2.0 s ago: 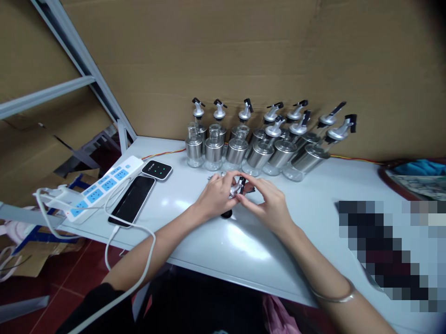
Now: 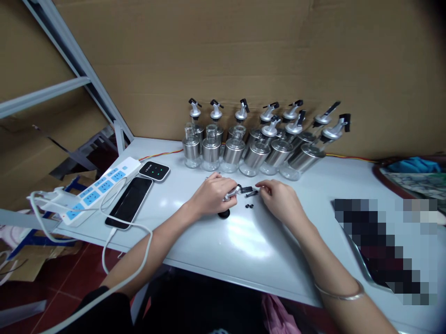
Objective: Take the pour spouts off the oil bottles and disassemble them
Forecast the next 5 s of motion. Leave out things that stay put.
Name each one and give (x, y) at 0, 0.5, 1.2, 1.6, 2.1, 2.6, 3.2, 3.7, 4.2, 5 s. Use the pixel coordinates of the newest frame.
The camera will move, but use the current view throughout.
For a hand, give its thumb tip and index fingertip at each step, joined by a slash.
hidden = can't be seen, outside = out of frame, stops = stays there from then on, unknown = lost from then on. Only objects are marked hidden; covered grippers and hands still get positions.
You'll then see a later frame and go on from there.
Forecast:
silver pour spout body: (231, 193) (231, 193) (229, 186) (229, 184) (233, 189) (234, 192) (235, 192) (231, 194) (231, 194) (235, 195)
black spout lever: (252, 194) (248, 194) (244, 189) (243, 189) hidden hidden hidden (246, 190) stops
small black spout cap: hidden hidden (235, 179) (234, 180) (240, 187) (240, 191) (242, 189) (252, 200) (249, 204) (248, 205)
left hand: (231, 194)/(231, 196) (231, 193)/(231, 196) (235, 187)/(236, 180) (233, 185)/(236, 183) (237, 192)/(239, 191) (242, 193)/(240, 193) (241, 193)/(238, 193) (237, 192)/(236, 194) (238, 192)/(236, 194) (241, 196)/(239, 196)
right hand: (260, 188)/(254, 189) (254, 194)/(247, 195) (250, 192)/(244, 193) (252, 192)/(246, 192) (241, 191)/(237, 192) (241, 190)/(237, 193) (244, 190)/(243, 193) (255, 198)/(253, 202) (246, 203)/(245, 207) (247, 203)/(245, 206)

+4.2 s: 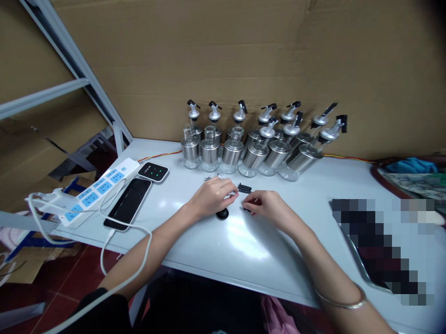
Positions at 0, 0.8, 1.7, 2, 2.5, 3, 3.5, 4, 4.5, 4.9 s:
silver pour spout body: (229, 195) (233, 196) (238, 184) (238, 190) (239, 191) (238, 192) (237, 193) (234, 195) (232, 194) (229, 193)
black ribbed rubber stopper: hidden hidden (246, 186) (245, 189) (245, 190) (244, 192) (244, 193) (242, 193) (239, 194) (236, 194)
left hand: (236, 193)/(235, 195) (240, 197)/(238, 197) (235, 185)/(236, 182) (241, 196)/(248, 183) (242, 197)/(248, 184) (245, 201)/(248, 186) (247, 206)/(241, 189) (244, 209)/(240, 188) (242, 209)/(223, 199) (236, 201)/(218, 202)
right hand: (244, 204)/(244, 208) (246, 204)/(244, 207) (242, 191)/(238, 185) (243, 192)/(239, 186) (243, 190)/(239, 185) (241, 191)/(243, 191) (244, 188)/(242, 194) (241, 199)/(239, 192) (243, 205)/(236, 196) (241, 208)/(234, 193)

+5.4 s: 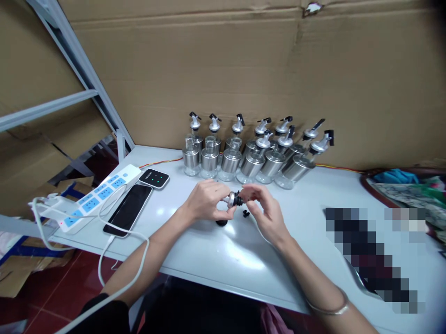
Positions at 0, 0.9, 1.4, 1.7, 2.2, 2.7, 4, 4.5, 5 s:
silver pour spout body: (229, 199) (223, 200) (210, 178) (208, 180) hidden hidden hidden hidden hidden
black ribbed rubber stopper: (238, 199) (231, 202) (233, 203) (231, 207) (228, 208) (227, 211) (220, 213) stops
left hand: (231, 204)/(224, 204) (223, 187)/(215, 200) (210, 171)/(203, 182) (212, 181)/(208, 181) (217, 185)/(212, 181) (221, 192)/(216, 181) (220, 189)/(215, 182) (218, 184)/(215, 180) (222, 187)/(222, 172)
right hand: (242, 203)/(241, 192) (232, 209)/(230, 202) (243, 202)/(232, 199) (238, 207)/(224, 207) (234, 210)/(221, 203) (234, 212)/(225, 213) (223, 225)/(217, 213) (228, 228)/(225, 230) (244, 198)/(239, 187)

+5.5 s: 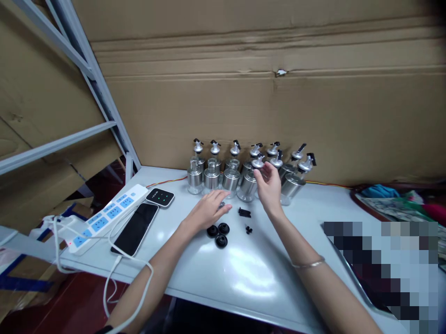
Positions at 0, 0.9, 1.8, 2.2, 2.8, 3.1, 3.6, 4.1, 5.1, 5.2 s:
steel-sleeved glass oil bottle: (249, 184) (261, 206) (263, 218) (265, 220) (265, 219) (264, 217) (263, 212) (262, 210) (265, 193) (261, 192)
silver pour spout body: (259, 163) (255, 199) (241, 211) (242, 211) (242, 210) (242, 210) (243, 210) (241, 208) (229, 196) (229, 196)
black spout lever: (261, 157) (250, 193) (235, 203) (236, 203) (236, 203) (236, 204) (238, 209) (236, 209) (221, 194) (221, 194)
left hand: (231, 206)/(233, 194) (237, 209)/(237, 197) (238, 207)/(231, 213) (238, 207)/(231, 212) (238, 209)/(233, 209) (238, 211)/(233, 209) (242, 216)/(236, 212) (239, 214)/(234, 210) (221, 197)/(221, 200) (222, 198)/(221, 201)
right hand: (255, 170)/(263, 163) (253, 206)/(254, 193) (238, 218)/(237, 204) (237, 218)/(240, 208) (235, 218)/(243, 207) (235, 217)/(241, 206) (237, 214)/(242, 204) (239, 212)/(242, 203) (265, 192)/(282, 170) (265, 193)/(276, 173)

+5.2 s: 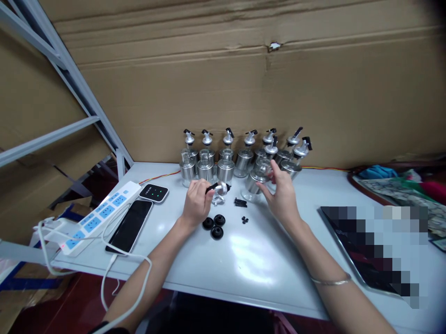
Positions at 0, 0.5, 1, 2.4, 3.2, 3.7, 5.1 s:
steel-sleeved glass oil bottle: (255, 181) (244, 173) stops
silver pour spout body: (221, 188) (225, 193) (229, 202) (228, 211) (223, 209) (222, 208) (223, 197)
black spout lever: (212, 186) (220, 190) (229, 197) (233, 204) (243, 199) (247, 197) (240, 198)
left hand: (213, 191)/(213, 193) (223, 192)/(220, 192) (231, 199)/(228, 200) (241, 225)/(239, 216) (228, 209)/(226, 204) (228, 210)/(225, 204) (229, 202)/(225, 195)
right hand: (259, 182)/(270, 161) (254, 188)/(249, 171) (239, 200)/(234, 195) (236, 209)/(230, 200) (247, 193)/(247, 198) (253, 197)/(248, 198) (241, 201)/(240, 200)

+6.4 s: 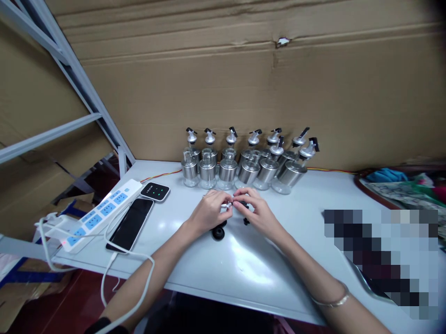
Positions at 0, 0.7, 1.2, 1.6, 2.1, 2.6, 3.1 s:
black tablet: (366, 255) (366, 255) (366, 255) (366, 255) (335, 240) (327, 232) (327, 232)
left hand: (229, 205)/(231, 205) (236, 208)/(235, 208) (239, 212)/(235, 208) (235, 206)/(233, 208) (234, 206)/(232, 208) (229, 207)/(233, 205) (233, 208)/(236, 208)
right hand: (235, 202)/(231, 202) (236, 203)/(234, 210) (237, 199)/(235, 212) (277, 204)/(292, 184) (301, 208)/(340, 193) (231, 206)/(230, 203) (238, 207)/(233, 208)

